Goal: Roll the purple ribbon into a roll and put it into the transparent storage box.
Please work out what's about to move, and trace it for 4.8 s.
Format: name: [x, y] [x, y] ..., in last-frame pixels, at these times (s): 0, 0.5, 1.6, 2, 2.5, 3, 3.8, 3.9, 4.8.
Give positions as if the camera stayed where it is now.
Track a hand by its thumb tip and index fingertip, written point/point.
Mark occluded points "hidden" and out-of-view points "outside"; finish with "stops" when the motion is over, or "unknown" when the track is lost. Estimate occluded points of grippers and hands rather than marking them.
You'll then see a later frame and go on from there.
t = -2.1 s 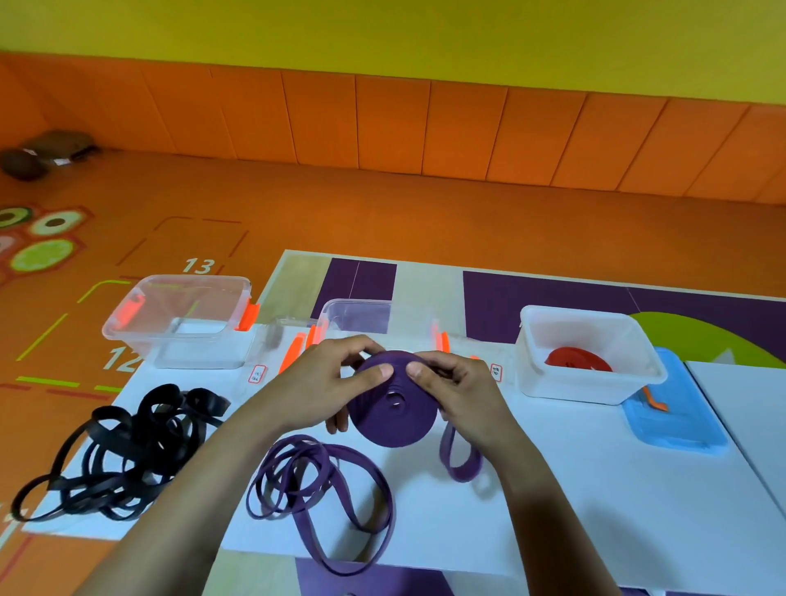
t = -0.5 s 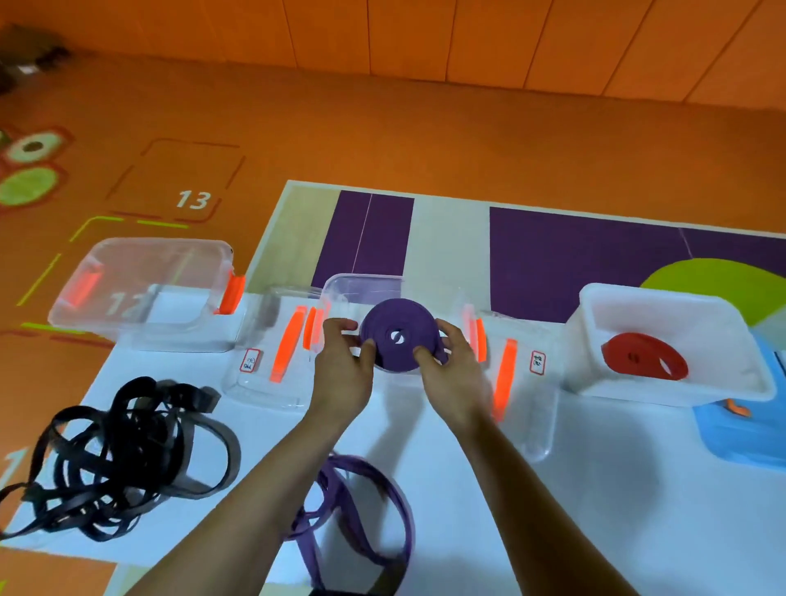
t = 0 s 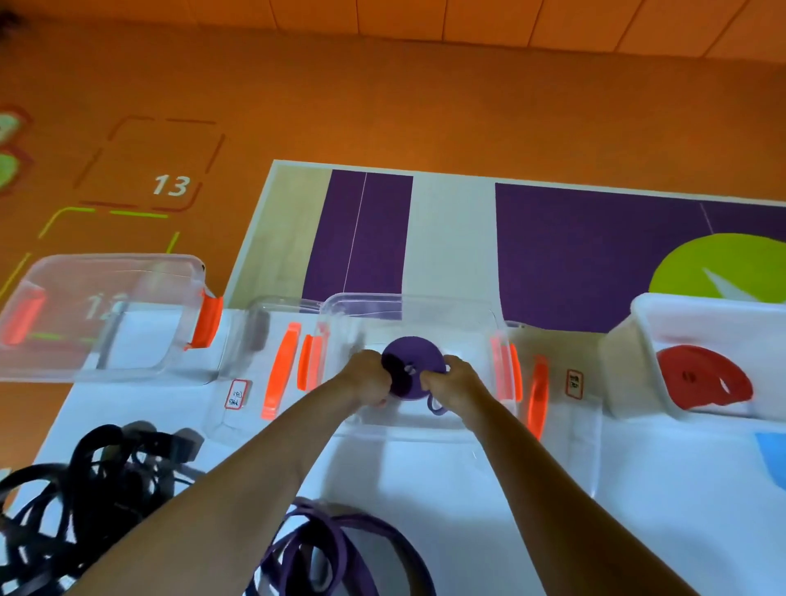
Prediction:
purple ribbon: [413, 366] [412, 370] [422, 449] stops
purple ribbon: [329, 555] [329, 555] [329, 552] [347, 557] outside outside [384, 515] [385, 512] [429, 553]
left hand: [381, 376]/[391, 374] [387, 377]/[394, 368] outside outside/[375, 585] outside outside outside outside [290, 552]/[298, 538]
right hand: [427, 380]/[430, 376] [429, 378]/[436, 351] [434, 595]/[445, 572] [468, 595]/[483, 570] outside outside outside/[404, 562] outside/[404, 580] outside/[660, 586]

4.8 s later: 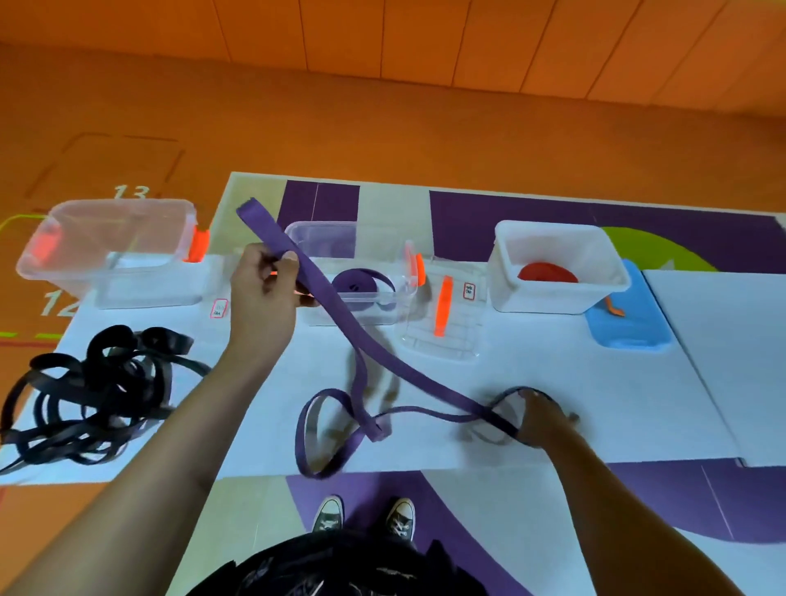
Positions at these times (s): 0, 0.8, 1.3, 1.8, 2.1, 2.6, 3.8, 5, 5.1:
purple ribbon: [368, 362] [378, 379] [362, 369] [378, 389] [385, 391] [372, 400] [379, 377] [390, 372] [390, 370]
left hand: [286, 257]/[289, 255] [355, 299]/[351, 300] [320, 262]/[324, 260] [299, 227]/[304, 239] [327, 269]/[319, 253] [337, 256]/[339, 282] [339, 287]/[336, 279] [331, 275]/[343, 257] [333, 292]/[342, 281]
right hand: [525, 434]/[524, 396] [349, 281]/[340, 285] [323, 297]/[320, 278] [331, 279]/[312, 270] [358, 259]/[342, 250] [338, 286]/[341, 239] [348, 295]/[336, 282] [356, 282]/[343, 272] [353, 291]/[341, 278]

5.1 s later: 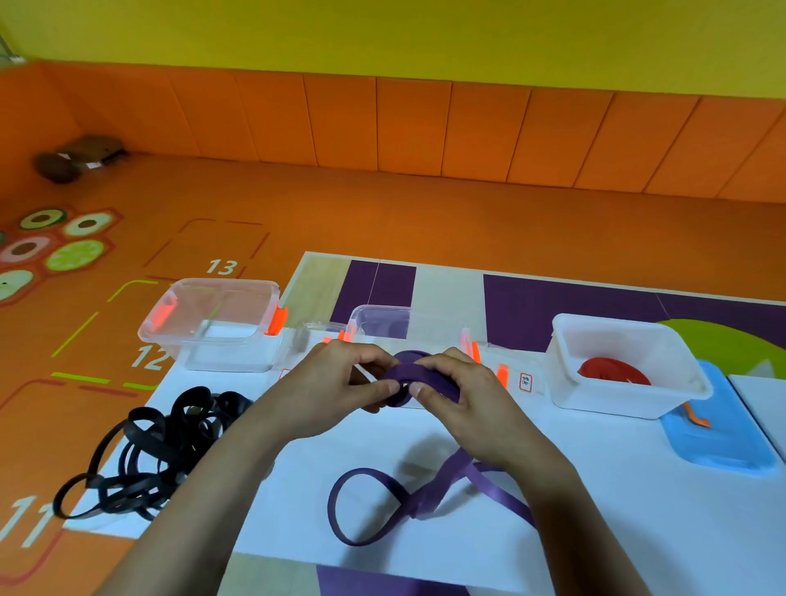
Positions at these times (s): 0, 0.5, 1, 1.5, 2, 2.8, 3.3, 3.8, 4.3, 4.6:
purple ribbon: [445, 467] [437, 436] [430, 352] [433, 393] [436, 376] [461, 405] [426, 379] [433, 400] [434, 364] [436, 373]
left hand: [396, 384]/[404, 374] [400, 356]/[404, 339] [413, 357]/[412, 335] [397, 334]/[404, 324] [360, 320]/[367, 321] [437, 393]/[443, 381] [417, 380]/[422, 367] [419, 408]/[419, 396] [423, 372]/[421, 361] [430, 387]/[424, 375]
right hand: [413, 384]/[403, 371] [420, 355]/[412, 330] [431, 349]/[419, 335] [425, 405]/[416, 390] [512, 462]/[515, 460] [551, 445]/[536, 427] [432, 383]/[433, 369] [429, 402]/[428, 387] [449, 366]/[438, 359] [442, 381]/[434, 372]

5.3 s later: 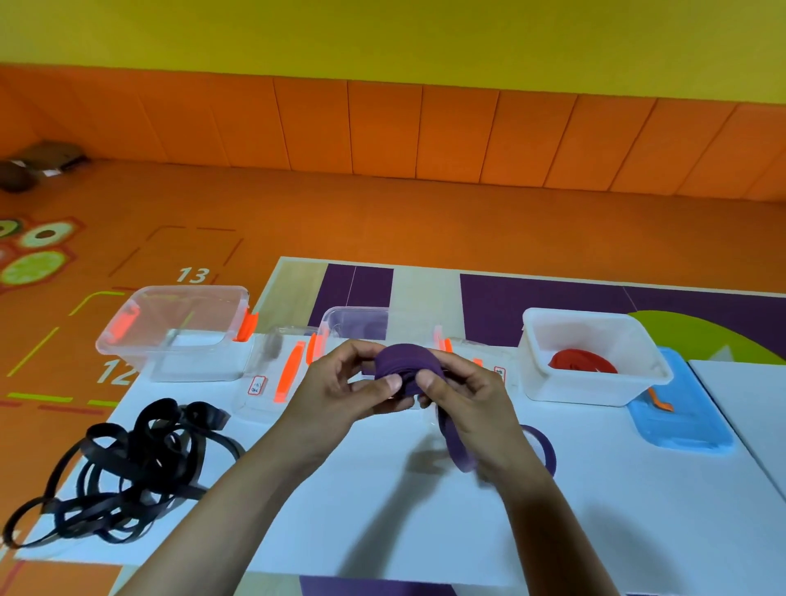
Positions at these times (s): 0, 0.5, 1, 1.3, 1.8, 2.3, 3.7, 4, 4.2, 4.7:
purple ribbon: [407, 371] [417, 379] [404, 356] [402, 356] [381, 369] [363, 334] [407, 401] [389, 387] [394, 392] [389, 370]
left hand: [400, 383]/[395, 362] [408, 392]/[410, 371] [390, 367]/[390, 344] [385, 367]/[391, 343] [379, 366]/[383, 350] [351, 326]/[352, 307] [407, 405]/[412, 385] [377, 386]/[380, 378] [385, 394]/[387, 386] [372, 370]/[376, 360]
right hand: [421, 378]/[412, 358] [440, 384]/[429, 377] [429, 372]/[422, 336] [420, 368]/[417, 340] [397, 379]/[391, 364] [437, 488]/[431, 487] [423, 379]/[409, 379] [406, 391]/[398, 381] [409, 396]/[404, 382] [406, 380]/[401, 356]

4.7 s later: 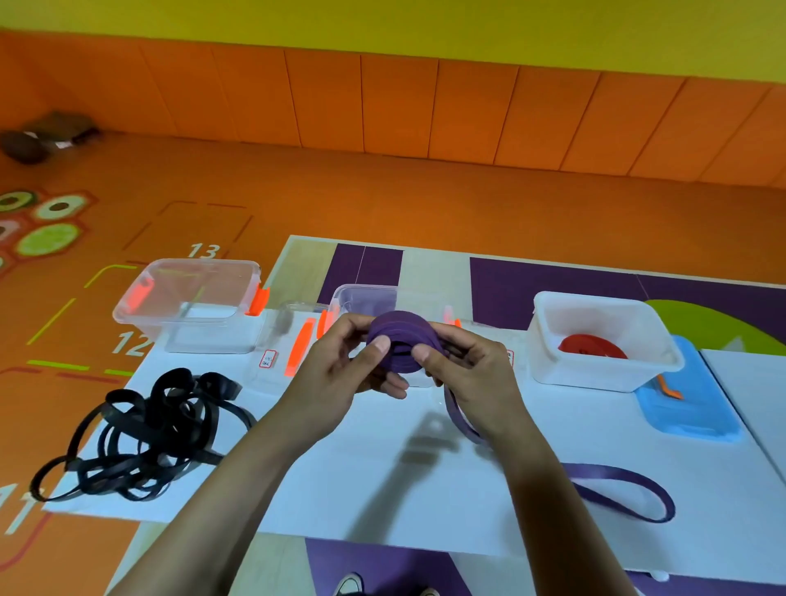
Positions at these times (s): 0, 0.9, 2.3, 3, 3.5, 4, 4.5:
purple ribbon: [402, 342] [408, 338] [414, 352] [404, 345] [400, 354] [401, 354] [407, 358]
left hand: [385, 341]/[388, 332] [383, 338]/[390, 328] [385, 353]/[396, 347] [374, 331]/[379, 320] [376, 360]/[379, 348] [384, 357]/[385, 338] [395, 371]/[391, 356]
right hand: [418, 352]/[414, 328] [429, 346]/[424, 328] [437, 351]/[434, 335] [434, 363]/[434, 346] [420, 361]/[423, 339] [415, 367]/[414, 339] [426, 366]/[422, 350]

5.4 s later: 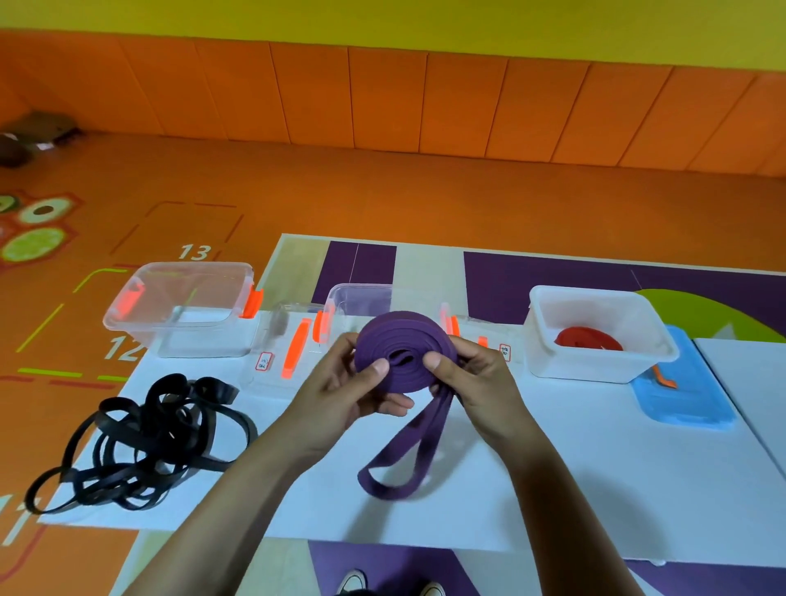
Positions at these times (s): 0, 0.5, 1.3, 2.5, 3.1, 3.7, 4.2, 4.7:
purple ribbon: [403, 354] [400, 393] [390, 367] [387, 369] [366, 372] [327, 338] [327, 345] [337, 336]
left hand: [388, 362]/[381, 350] [393, 386]/[394, 371] [366, 357]/[368, 350] [355, 343]/[362, 344] [354, 345]/[352, 347] [299, 323]/[302, 330] [303, 329]/[307, 338] [309, 330]/[320, 341]
right hand: [421, 358]/[416, 348] [407, 395]/[400, 379] [413, 361]/[405, 343] [418, 366]/[408, 354] [413, 369]/[408, 369] [452, 373]/[462, 378] [466, 376]/[456, 380] [451, 360]/[452, 384]

